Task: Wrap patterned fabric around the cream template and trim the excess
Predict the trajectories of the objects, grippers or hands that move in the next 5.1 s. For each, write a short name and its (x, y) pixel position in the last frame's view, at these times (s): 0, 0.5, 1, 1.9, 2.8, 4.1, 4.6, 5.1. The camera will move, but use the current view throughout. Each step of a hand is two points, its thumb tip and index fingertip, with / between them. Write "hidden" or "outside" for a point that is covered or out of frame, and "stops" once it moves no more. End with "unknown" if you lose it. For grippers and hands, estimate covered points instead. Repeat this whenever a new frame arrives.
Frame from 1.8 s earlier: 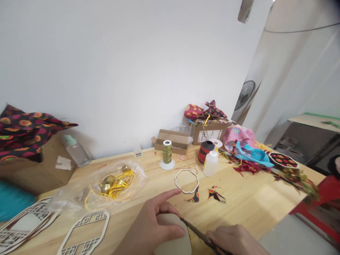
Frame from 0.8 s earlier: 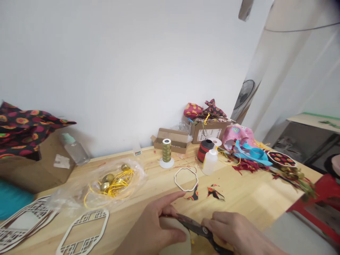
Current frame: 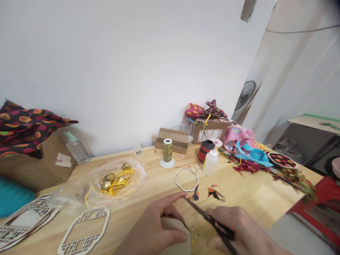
black-handled scissors: (212, 222) (195, 217) (214, 223) (209, 223) (215, 221) (224, 222) (210, 226) (210, 226)
cream template: (175, 239) (173, 235) (177, 221) (181, 228) (181, 232) (181, 235) stops
left hand: (183, 238)/(185, 195) (182, 232)/(178, 179) (182, 213)/(178, 201) (185, 226)/(188, 206) (185, 231)/(188, 213) (184, 237)/(188, 216) (182, 239)/(193, 232) (183, 239)/(193, 232)
right hand: (207, 243)/(209, 236) (184, 236)/(182, 220) (213, 253)/(202, 219) (207, 248)/(205, 227) outside/(208, 223) (224, 247)/(218, 225) outside/(207, 230) outside/(211, 234)

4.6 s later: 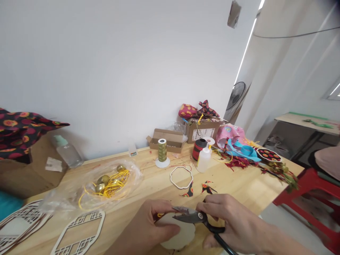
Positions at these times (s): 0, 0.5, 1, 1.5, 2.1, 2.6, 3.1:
black-handled scissors: (202, 217) (202, 217) (207, 209) (230, 192) (226, 185) (233, 187) (233, 187)
cream template: (176, 229) (177, 229) (176, 231) (170, 216) (160, 206) (139, 189) (137, 185)
left hand: (176, 233)/(186, 225) (177, 233)/(187, 225) (179, 232)/(187, 224) (172, 204)/(170, 191) (158, 196)/(160, 182) (140, 187)/(143, 180) (138, 184)/(142, 172)
right hand: (203, 251)/(199, 223) (204, 252)/(203, 226) (202, 229)/(202, 212) (223, 193)/(220, 187) (233, 189)/(225, 186) (192, 209)/(188, 202) unknown

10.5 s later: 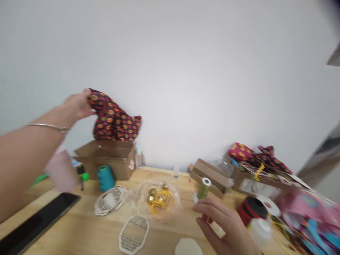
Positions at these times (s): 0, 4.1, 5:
large black patterned fabric: (113, 120) outside outside
right hand: (201, 218)/(192, 212) (209, 244)/(208, 252) (232, 222)/(232, 228)

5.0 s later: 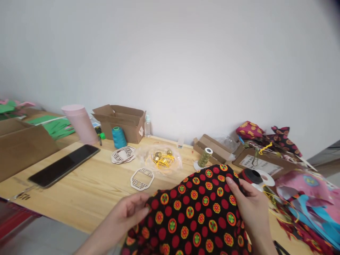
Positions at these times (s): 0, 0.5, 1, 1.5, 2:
large black patterned fabric: (191, 215) (181, 219) (187, 212) (193, 219) (159, 240)
left hand: (152, 205)/(156, 204) (133, 206)/(142, 196) (138, 192)/(138, 172) (143, 198)/(140, 181) (169, 201)/(177, 171)
right hand: (226, 179)/(225, 184) (230, 192)/(229, 199) (244, 190)/(244, 194) (243, 206)/(243, 203) (181, 235)/(182, 215)

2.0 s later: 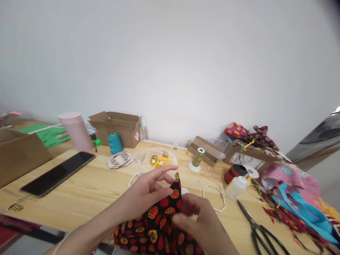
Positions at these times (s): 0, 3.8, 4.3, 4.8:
large black patterned fabric: (159, 227) hidden (166, 211) (171, 200)

